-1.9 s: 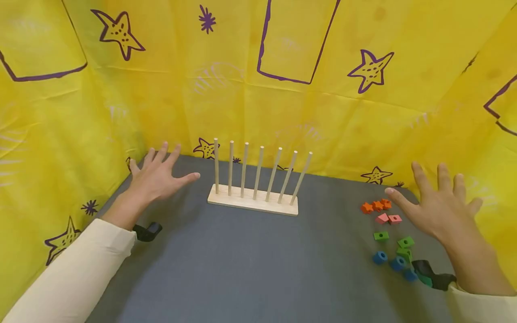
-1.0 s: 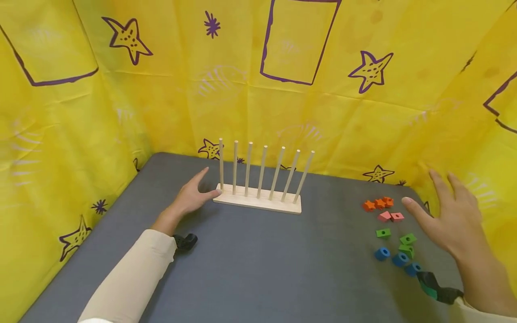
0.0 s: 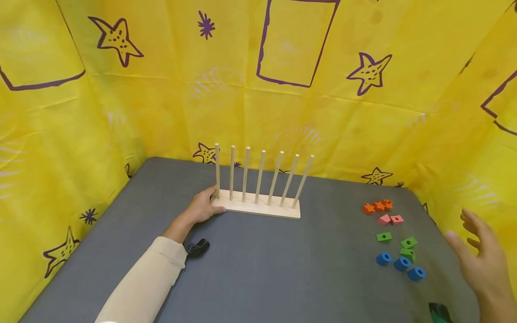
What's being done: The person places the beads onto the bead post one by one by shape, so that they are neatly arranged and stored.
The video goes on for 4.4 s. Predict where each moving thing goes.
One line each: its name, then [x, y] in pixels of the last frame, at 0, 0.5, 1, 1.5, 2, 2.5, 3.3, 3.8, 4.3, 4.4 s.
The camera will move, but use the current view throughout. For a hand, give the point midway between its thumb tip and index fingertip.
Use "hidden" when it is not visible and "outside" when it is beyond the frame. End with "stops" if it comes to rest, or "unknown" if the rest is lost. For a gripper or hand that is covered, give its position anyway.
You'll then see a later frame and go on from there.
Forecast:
blue cylindrical bead: [417, 274] [417, 274] [417, 274] [418, 274] [425, 264] [422, 248] [383, 213] [340, 192] [305, 173] [297, 168]
right hand: [459, 221] [454, 244] [437, 257] [414, 269] [422, 261] [418, 245] [377, 214] [335, 192] [299, 172] [291, 168]

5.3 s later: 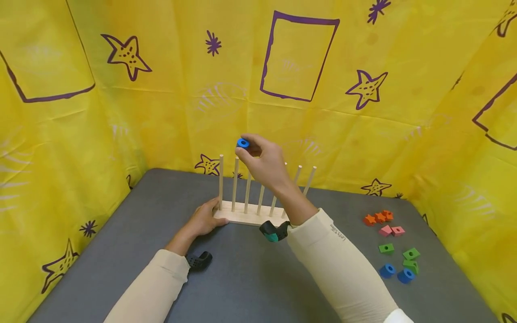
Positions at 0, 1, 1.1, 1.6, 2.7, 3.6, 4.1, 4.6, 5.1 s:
blue cylindrical bead: [242, 144] [221, 148] [222, 147] [223, 154] [223, 180] [222, 201] [220, 206] stops
right hand: [234, 143] [213, 145] [213, 146] [213, 151] [214, 179] [216, 201] [221, 205] [235, 199] [273, 209]

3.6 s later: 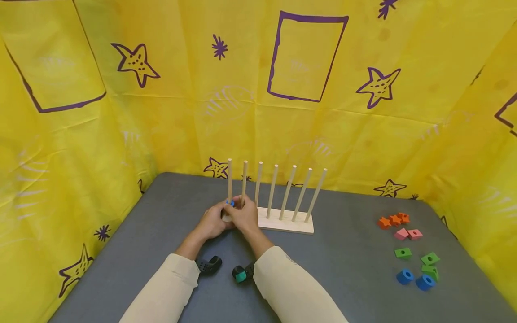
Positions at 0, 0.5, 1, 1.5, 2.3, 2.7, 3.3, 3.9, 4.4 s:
right hand: [225, 204] [230, 208] [244, 203] [282, 213] [366, 228] [413, 236] [444, 259] [429, 274] [429, 278]

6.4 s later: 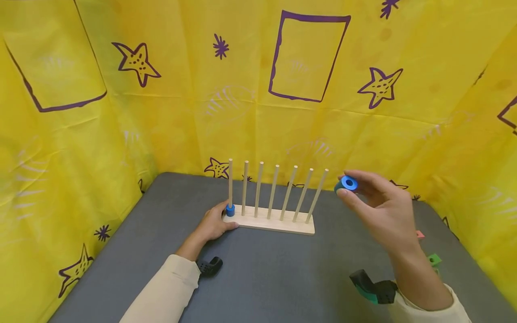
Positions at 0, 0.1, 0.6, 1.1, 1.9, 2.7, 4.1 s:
blue cylindrical bead: [347, 184] [338, 179] [291, 161] [257, 146] [231, 153] [233, 163] [233, 191]
right hand: [343, 185] [333, 181] [283, 161] [248, 145] [222, 150] [223, 158] [225, 189]

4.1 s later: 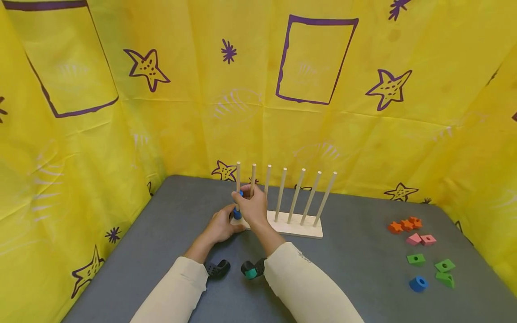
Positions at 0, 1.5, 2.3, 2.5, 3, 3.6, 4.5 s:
blue cylindrical bead: [240, 194] [237, 206] stops
blue cylindrical bead: [418, 284] [418, 284] [418, 284] [418, 284] [418, 284] [418, 284] [423, 275]
right hand: [232, 192] [257, 203] [336, 212] [358, 216] [415, 231] [428, 258] [417, 267]

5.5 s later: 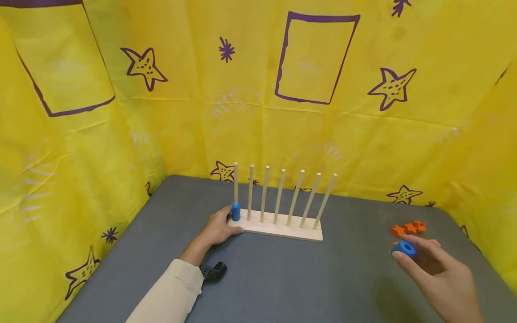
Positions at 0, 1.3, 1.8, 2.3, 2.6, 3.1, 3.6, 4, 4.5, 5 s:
blue cylindrical bead: [405, 249] [304, 182] [265, 156] [243, 150] [238, 151] [236, 158] [236, 163] [237, 167] [237, 178] [237, 191]
right hand: [398, 247] [299, 185] [258, 156] [235, 147] [230, 149] [228, 156] [229, 160] [232, 163] [229, 178] [230, 189]

